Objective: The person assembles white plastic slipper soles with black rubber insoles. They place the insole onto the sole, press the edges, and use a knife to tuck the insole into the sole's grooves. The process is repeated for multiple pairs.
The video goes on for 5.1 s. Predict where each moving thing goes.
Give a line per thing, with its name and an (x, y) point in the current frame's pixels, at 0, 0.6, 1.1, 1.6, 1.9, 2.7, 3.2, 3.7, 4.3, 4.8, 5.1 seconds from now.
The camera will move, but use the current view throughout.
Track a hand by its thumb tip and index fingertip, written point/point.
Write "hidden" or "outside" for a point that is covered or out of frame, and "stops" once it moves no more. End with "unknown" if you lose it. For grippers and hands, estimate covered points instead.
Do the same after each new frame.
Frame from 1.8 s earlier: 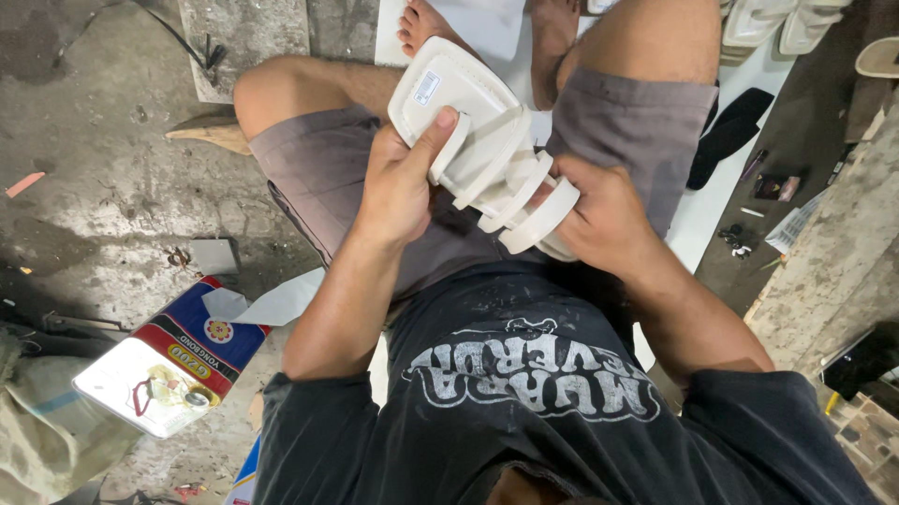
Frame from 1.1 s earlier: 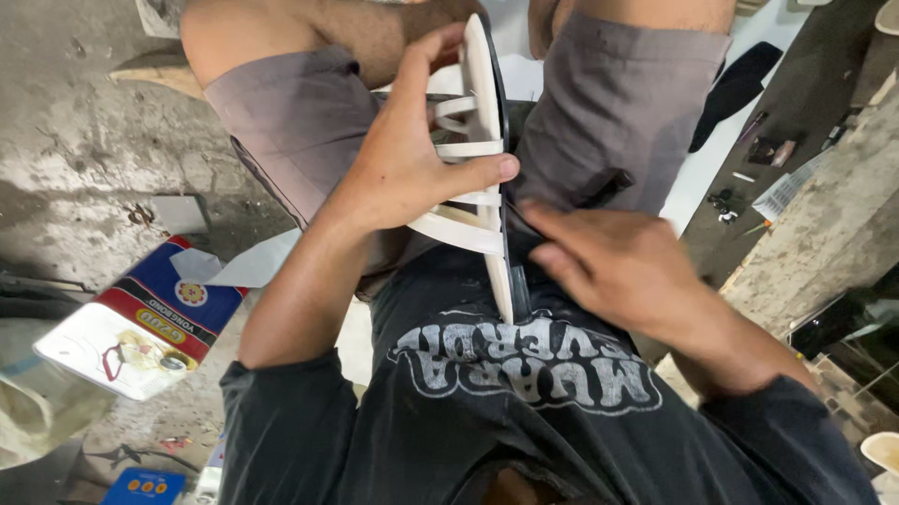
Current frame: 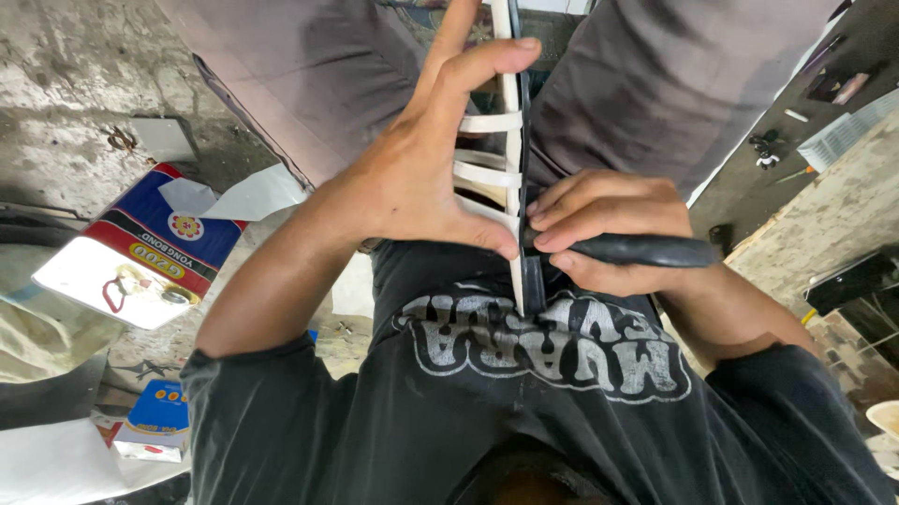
white strappy sandal with black sole: (508, 147) (512, 158) (515, 163) (523, 151) (529, 154) (552, 119) (565, 136) (557, 174) (588, 171) (513, 196) (500, 192)
black-handled knife: (621, 250) (634, 226) (649, 225) (673, 201) (702, 182) (735, 168) (786, 207) (851, 226) outside (653, 255) (630, 264)
left hand: (509, 253)/(509, 67) (509, 229)/(519, 110) (516, 209)/(528, 117) (515, 222)/outside (528, 165)/outside (564, 164)/outside (583, 178)/(597, 40) (587, 147)/(586, 112) (618, 226)/(647, 63) (528, 255)/(562, 173) (522, 264)/(553, 209)
right hand: (555, 256)/(549, 239) (561, 250)/(555, 232) (563, 237)/(560, 219) (572, 208)/(569, 188) (592, 186)/(590, 161) (611, 166)/(609, 144) (638, 193)/(641, 163) (664, 205)/(668, 168) (699, 245)/(707, 218) (577, 266)/(572, 251) (565, 270)/(561, 258)

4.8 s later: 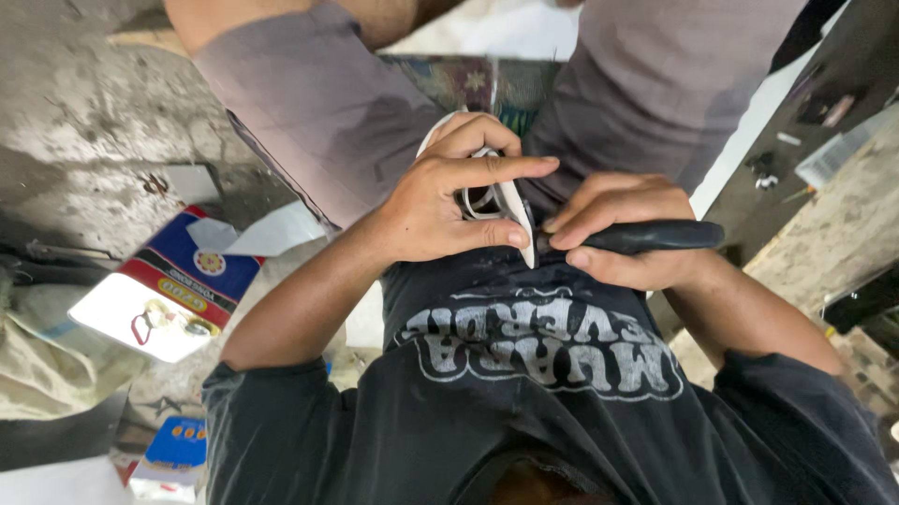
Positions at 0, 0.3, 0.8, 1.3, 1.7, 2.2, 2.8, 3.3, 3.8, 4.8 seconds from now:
white strappy sandal with black sole: (500, 194) (489, 192) (494, 193) (514, 175) (480, 143) (500, 144) (521, 149) (524, 155) (529, 162) (530, 170)
black-handled knife: (632, 236) (616, 250) (626, 234) (626, 231) (603, 279) (629, 244) (643, 245) (644, 244) (661, 230) (674, 232)
left hand: (519, 249)/(545, 168) (516, 259)/(540, 203) (524, 256)/(548, 214) (548, 236)/(546, 146) (489, 203)/(432, 35) (526, 254)/(505, 58) (528, 264)/(546, 94) (528, 260)/(557, 111) (527, 239)/(565, 125) (532, 235)/(515, 59)
right hand: (568, 257)/(562, 242) (558, 263)/(553, 251) (565, 257)/(557, 243) (557, 252)/(561, 194) (535, 270)/(548, 236) (560, 257)/(557, 237) (572, 273)/(565, 252) (571, 265)/(565, 243) (581, 255)/(578, 237) (587, 259)/(582, 239)

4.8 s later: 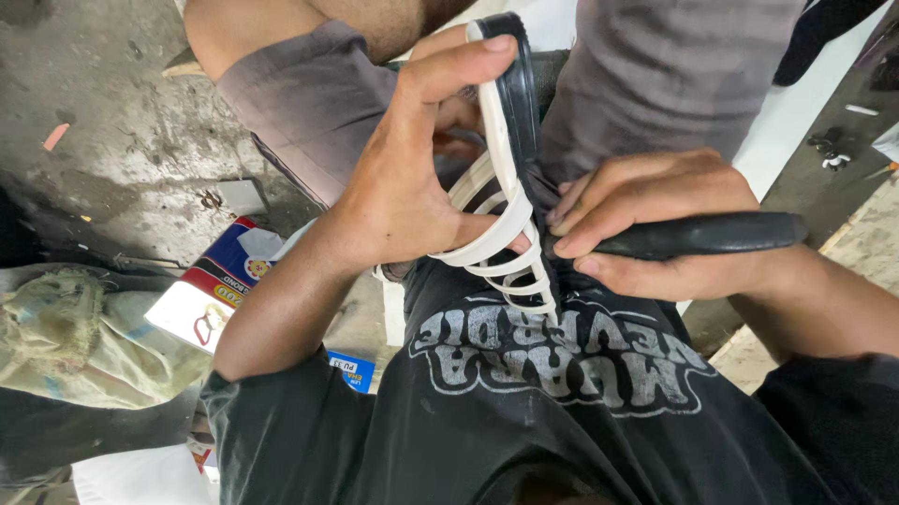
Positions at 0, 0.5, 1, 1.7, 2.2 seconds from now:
white strappy sandal with black sole: (511, 180) (524, 188) (523, 195) (529, 203) (536, 205)
black-handled knife: (677, 236) (684, 225) (680, 213) (690, 208) (727, 212)
left hand: (524, 244)/(479, 69) (528, 235)/(500, 86) (522, 224)/(512, 91) (527, 219)/(525, 114) (531, 216)/(537, 95)
right hand: (584, 267)/(576, 246) (586, 265)/(577, 247) (584, 243)/(575, 222) (590, 237)/(584, 211) (622, 229)/(600, 187)

